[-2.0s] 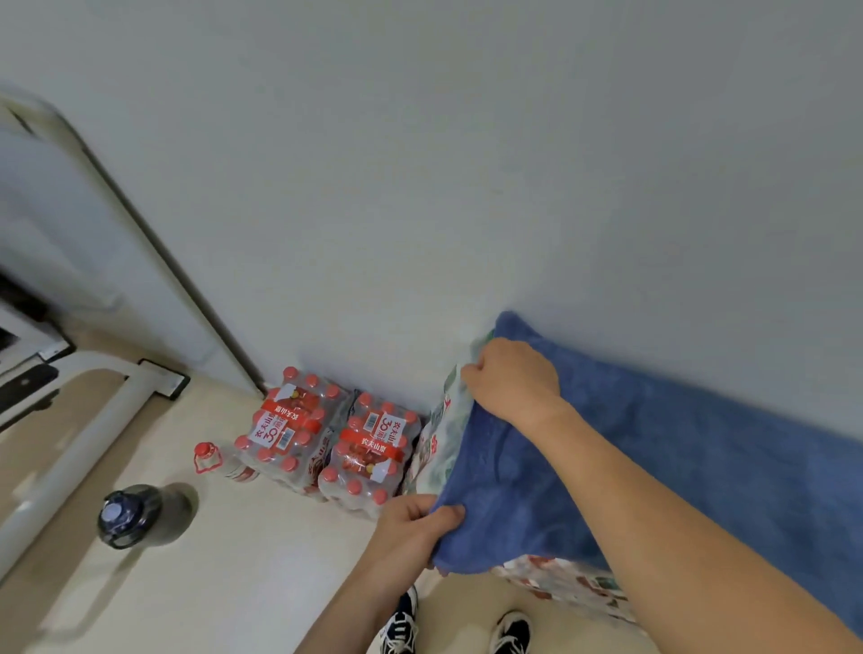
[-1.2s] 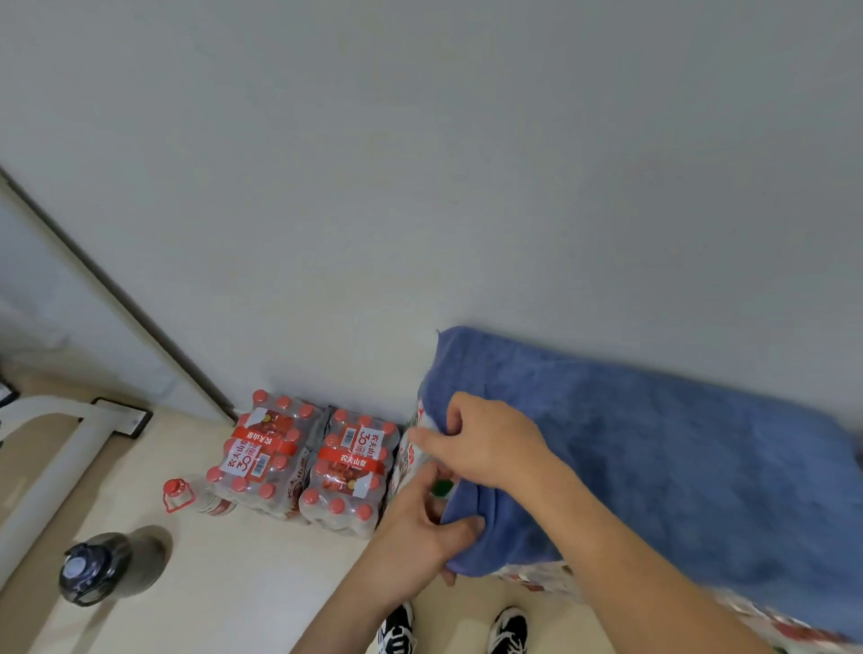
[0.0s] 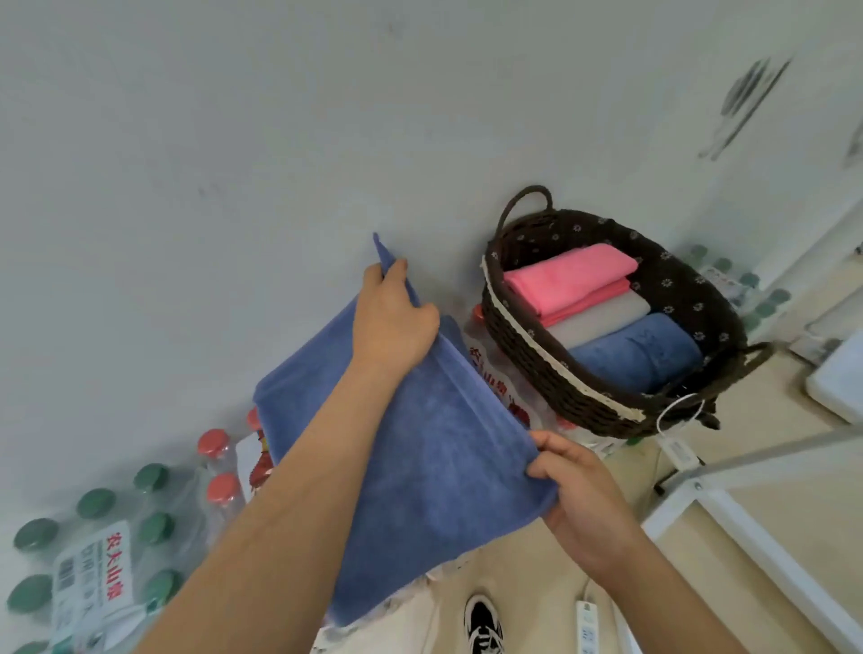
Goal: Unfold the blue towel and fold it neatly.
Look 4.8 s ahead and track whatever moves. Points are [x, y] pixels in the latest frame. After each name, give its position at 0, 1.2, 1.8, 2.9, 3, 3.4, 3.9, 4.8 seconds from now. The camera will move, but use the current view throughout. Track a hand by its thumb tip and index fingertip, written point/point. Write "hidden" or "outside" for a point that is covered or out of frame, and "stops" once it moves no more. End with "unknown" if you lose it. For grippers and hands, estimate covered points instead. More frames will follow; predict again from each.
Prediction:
blue towel: [418, 452] outside [309, 548] [362, 514] [367, 517] [347, 515] [356, 478] [383, 307]
left hand: [428, 308]/[416, 268] outside [142, 507]/[137, 484] [411, 396]/[414, 390] [411, 394]/[413, 389] [376, 421]/[350, 446] [168, 467]/[166, 491] [227, 480]/[221, 464]
right hand: [524, 469]/[507, 457] [615, 451]/[635, 395] [414, 419]/[409, 424] [415, 399]/[393, 406] [420, 402]/[397, 409] [421, 382]/[405, 389] [435, 302]/[431, 324] [533, 41]/[500, 72]

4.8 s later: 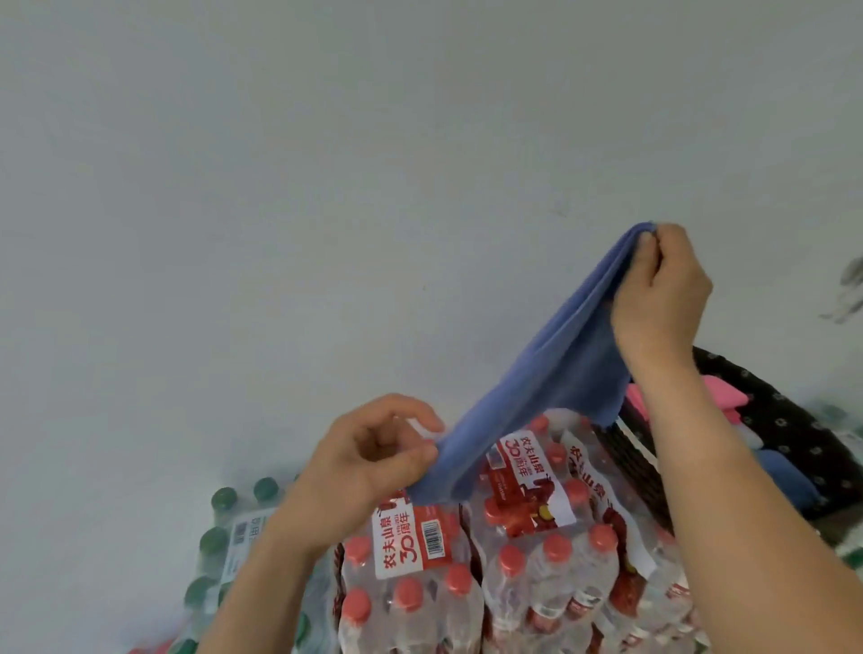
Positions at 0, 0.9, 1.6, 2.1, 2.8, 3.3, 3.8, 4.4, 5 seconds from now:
blue towel: [539, 371] [358, 566] [376, 528] [384, 573] [388, 526] [391, 523] [388, 529] [355, 535] [357, 528]
left hand: [434, 451]/[440, 436] outside [252, 597]/[249, 598] [250, 637]/[256, 641] [269, 502]/[272, 510] [281, 501]/[274, 524] [307, 544]/[273, 555] [254, 536]/[228, 524] [270, 560]/[249, 503]
right hand: [654, 236]/[629, 247] [286, 538]/[282, 489] [521, 628]/[492, 579] [545, 594]/[528, 584] [481, 439]/[486, 444] [470, 442]/[483, 447] [467, 489]/[489, 451] [450, 486]/[461, 460] [309, 561]/[332, 508]

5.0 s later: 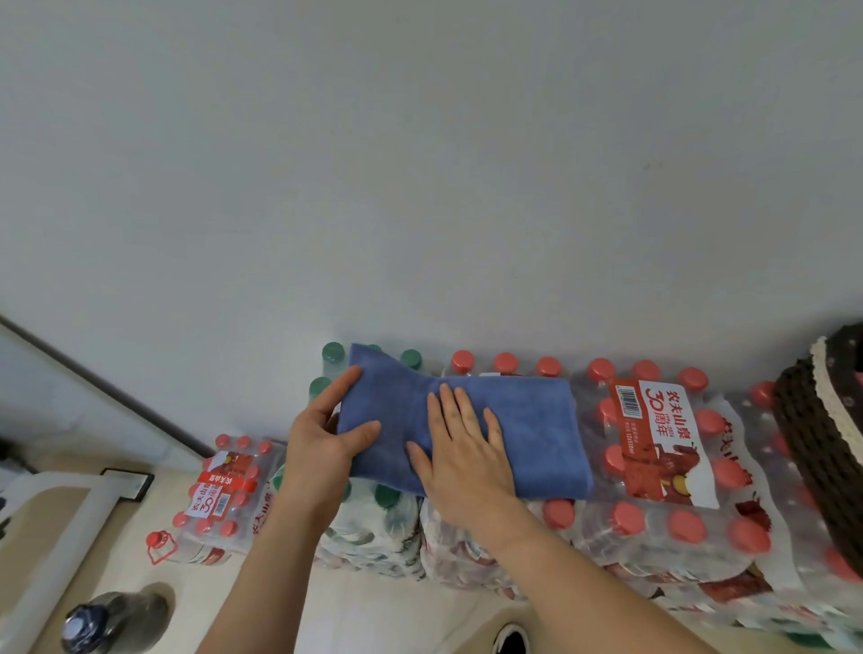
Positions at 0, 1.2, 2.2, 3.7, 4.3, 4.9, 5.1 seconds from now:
blue towel: [465, 429] [524, 429] [511, 432] [517, 469] [518, 450] [517, 453] [518, 460]
left hand: [380, 433]/[366, 371] [510, 478]/[508, 440] [552, 560]/[549, 505] [484, 515]/[494, 491] [486, 421]/[473, 431] [490, 428]/[472, 413] [484, 433]/[463, 425]
right hand: [412, 443]/[437, 397] [547, 406]/[547, 390] [537, 398]/[531, 378] [571, 503]/[553, 499] [565, 432]/[572, 419] [560, 435]/[561, 425] [560, 454]/[556, 448]

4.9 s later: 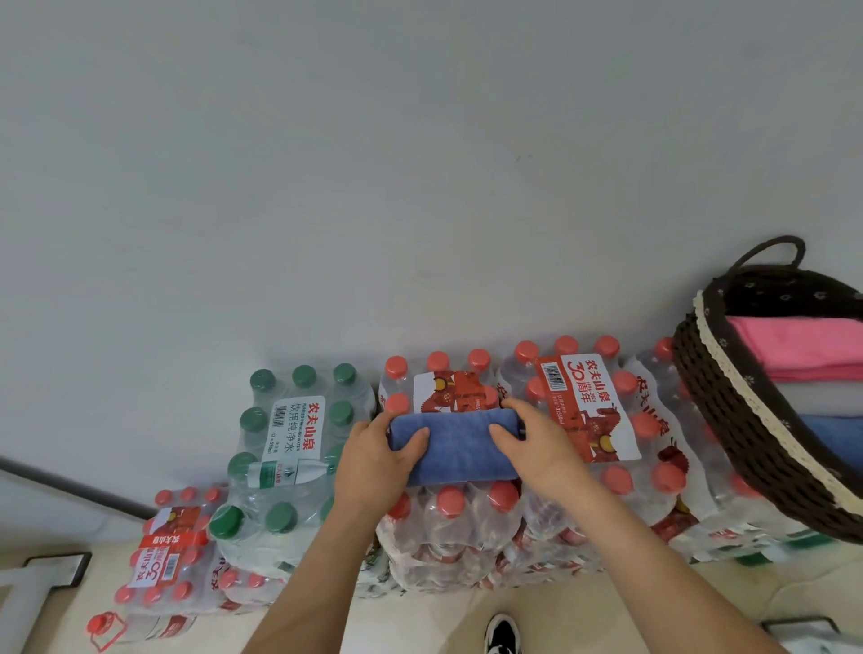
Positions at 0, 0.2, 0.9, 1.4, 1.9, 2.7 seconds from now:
blue towel: [457, 446] [459, 453] [465, 525] [718, 533] outside outside
left hand: [427, 427]/[409, 416] [423, 433]/[403, 429] [501, 580]/[491, 507] [641, 464]/[694, 470] [847, 356]/[862, 345] outside
right hand: [493, 420]/[495, 411] [496, 439]/[493, 434] [490, 511]/[463, 478] [790, 485]/[766, 475] outside outside

